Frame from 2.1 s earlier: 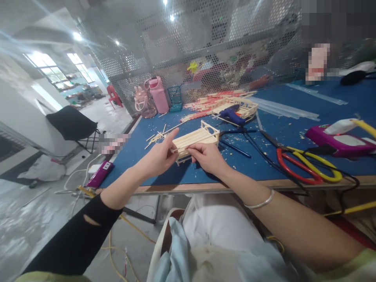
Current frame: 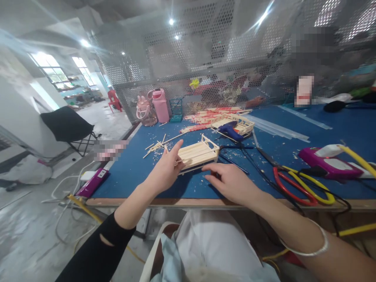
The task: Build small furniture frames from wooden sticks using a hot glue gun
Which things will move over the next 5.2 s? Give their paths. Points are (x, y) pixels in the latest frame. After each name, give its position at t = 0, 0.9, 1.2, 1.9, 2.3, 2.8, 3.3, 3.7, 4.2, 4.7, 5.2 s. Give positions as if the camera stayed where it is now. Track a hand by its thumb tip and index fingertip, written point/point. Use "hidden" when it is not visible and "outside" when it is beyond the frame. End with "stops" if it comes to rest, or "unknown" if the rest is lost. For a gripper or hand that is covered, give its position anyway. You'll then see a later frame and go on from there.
slatted wooden stick bed frame: (197, 154) (193, 156) (193, 156) (194, 155) (195, 154) (195, 156) (193, 147) stops
short wooden stick: hidden (148, 154) (148, 155) (190, 179) (190, 179) (190, 179) (190, 179) (186, 165) (190, 158) stops
left hand: (181, 164)/(183, 141) (146, 157)/(144, 159) (144, 160)/(146, 160) (176, 170)/(166, 154) (181, 168)/(173, 170) (182, 166)/(170, 172) (180, 156)/(171, 161) stops
right hand: (206, 175)/(200, 172) (187, 168)/(183, 172) (189, 165)/(186, 169) (188, 163)/(183, 165) (189, 162)/(183, 164) (195, 163)/(192, 162) (197, 173)/(194, 173) (188, 168)/(187, 171) (189, 159)/(188, 162) stops

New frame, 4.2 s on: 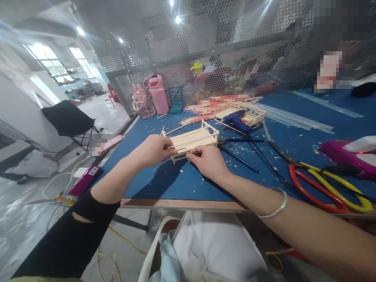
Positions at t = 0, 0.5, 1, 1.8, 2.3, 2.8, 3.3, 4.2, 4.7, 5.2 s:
left hand: (175, 152)/(166, 158) (176, 152)/(166, 157) (176, 151)/(166, 157) (175, 151)/(167, 158) (174, 151)/(167, 158) (177, 152)/(170, 155) (182, 149)/(184, 124) (182, 147)/(185, 143) (183, 149)/(179, 154) (183, 148)/(181, 151)
right hand: (188, 155)/(187, 158) (187, 154)/(187, 157) (187, 154)/(187, 157) (194, 162)/(188, 160) (186, 155)/(186, 149) (184, 149)/(182, 151) (186, 149)/(180, 149) (186, 153)/(185, 151) (187, 157)/(190, 156) (187, 156)/(188, 156)

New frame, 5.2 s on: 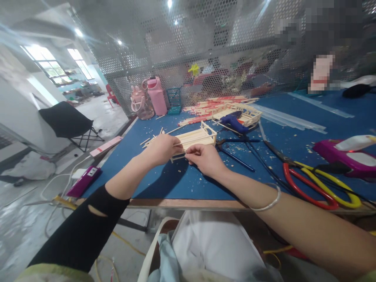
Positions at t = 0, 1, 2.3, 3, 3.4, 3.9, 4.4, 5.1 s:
slatted wooden stick bed frame: (193, 140) (189, 136) (190, 137) (178, 132) (176, 137) (173, 135) (176, 134) (177, 137)
short wooden stick: (186, 154) (187, 144) (187, 146) (184, 140) (189, 143) (189, 155) stops
left hand: (181, 149)/(179, 152) (180, 146)/(176, 148) (177, 148)/(176, 152) (172, 150)/(173, 151) (180, 160)/(181, 159) (180, 161)/(179, 159) (178, 160)/(176, 153) (176, 162)/(178, 155)
right hand: (185, 156)/(187, 156) (188, 146)/(188, 148) (188, 149)/(189, 150) (185, 139)/(186, 140) (192, 143)/(189, 146) (193, 158)/(192, 158) (192, 160)/(191, 162) (194, 155)/(191, 158)

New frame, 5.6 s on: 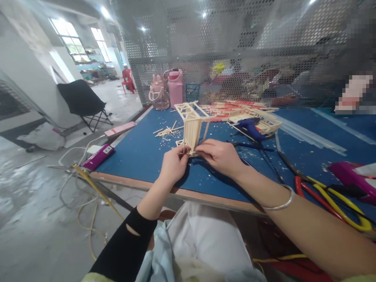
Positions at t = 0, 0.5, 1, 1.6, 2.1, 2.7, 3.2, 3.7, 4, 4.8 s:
short wooden stick: (193, 151) (193, 149) (192, 149) (193, 149) (199, 143) (193, 147) (191, 149) (192, 143) (195, 148) (199, 153)
left hand: (187, 154)/(192, 151) (188, 153)/(193, 151) (189, 153)/(194, 152) (190, 153)/(194, 150) (187, 152)/(186, 141) (187, 155)/(189, 153) (189, 152)/(191, 151) (184, 151)/(186, 148) (184, 152)/(186, 151) (191, 152)/(194, 150)
right hand: (198, 151)/(194, 152) (197, 148)/(194, 151) (197, 148)/(194, 152) (195, 148)/(194, 151) (203, 143)/(201, 145) (200, 145)/(195, 149) (197, 147)/(194, 150) (200, 145)/(193, 144) (199, 146)/(196, 149) (202, 151)/(198, 154)

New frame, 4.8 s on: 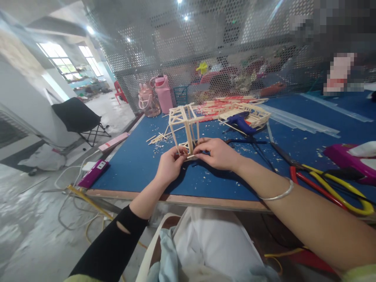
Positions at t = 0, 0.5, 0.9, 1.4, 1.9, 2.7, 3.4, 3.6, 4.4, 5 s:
short wooden stick: (192, 157) (192, 162) (193, 163) (193, 151) (191, 150) (192, 150) (190, 153) (189, 153) (190, 147) (191, 148)
left hand: (184, 157)/(187, 155) (188, 158)/(187, 150) (186, 158)/(188, 147) (188, 157)/(189, 155) (187, 154)/(188, 154) (187, 154)/(189, 154) (190, 156)/(191, 154) (189, 156)/(191, 154) (186, 155)/(186, 148) (184, 154)/(185, 153)
right hand: (195, 155)/(191, 159) (197, 161)/(193, 164) (197, 162)/(195, 165) (198, 150)/(194, 152) (196, 148)/(194, 151) (196, 149)/(194, 151) (193, 152)/(192, 155) (192, 152)/(193, 154) (195, 147)/(193, 149) (196, 146)/(193, 149)

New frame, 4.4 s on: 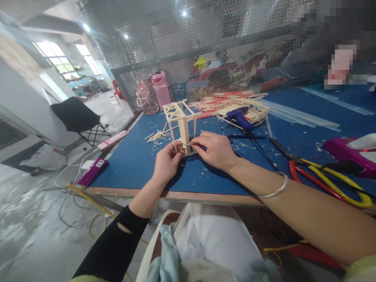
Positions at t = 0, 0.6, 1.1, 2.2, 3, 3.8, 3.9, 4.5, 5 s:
slatted wooden stick bed frame: (182, 128) (181, 129) (180, 130) (192, 132) (190, 132) stops
short wooden stick: (188, 144) (188, 145) (201, 149) (201, 155) (202, 154) (204, 150) (203, 147) (193, 150) (208, 154)
left hand: (183, 152)/(183, 145) (182, 151)/(183, 150) (181, 153)/(182, 151) (185, 157)/(186, 144) (185, 156)/(186, 144) (185, 156)/(187, 148) (184, 156)/(187, 147) (186, 155)/(188, 152) (185, 158)/(187, 152)
right hand: (192, 144)/(190, 146) (194, 143)/(191, 146) (208, 147)/(206, 149) (200, 155)/(197, 153) (200, 154)/(196, 153) (206, 152)/(201, 146) (205, 150)/(200, 147) (196, 153)/(191, 152) (213, 156)/(209, 155)

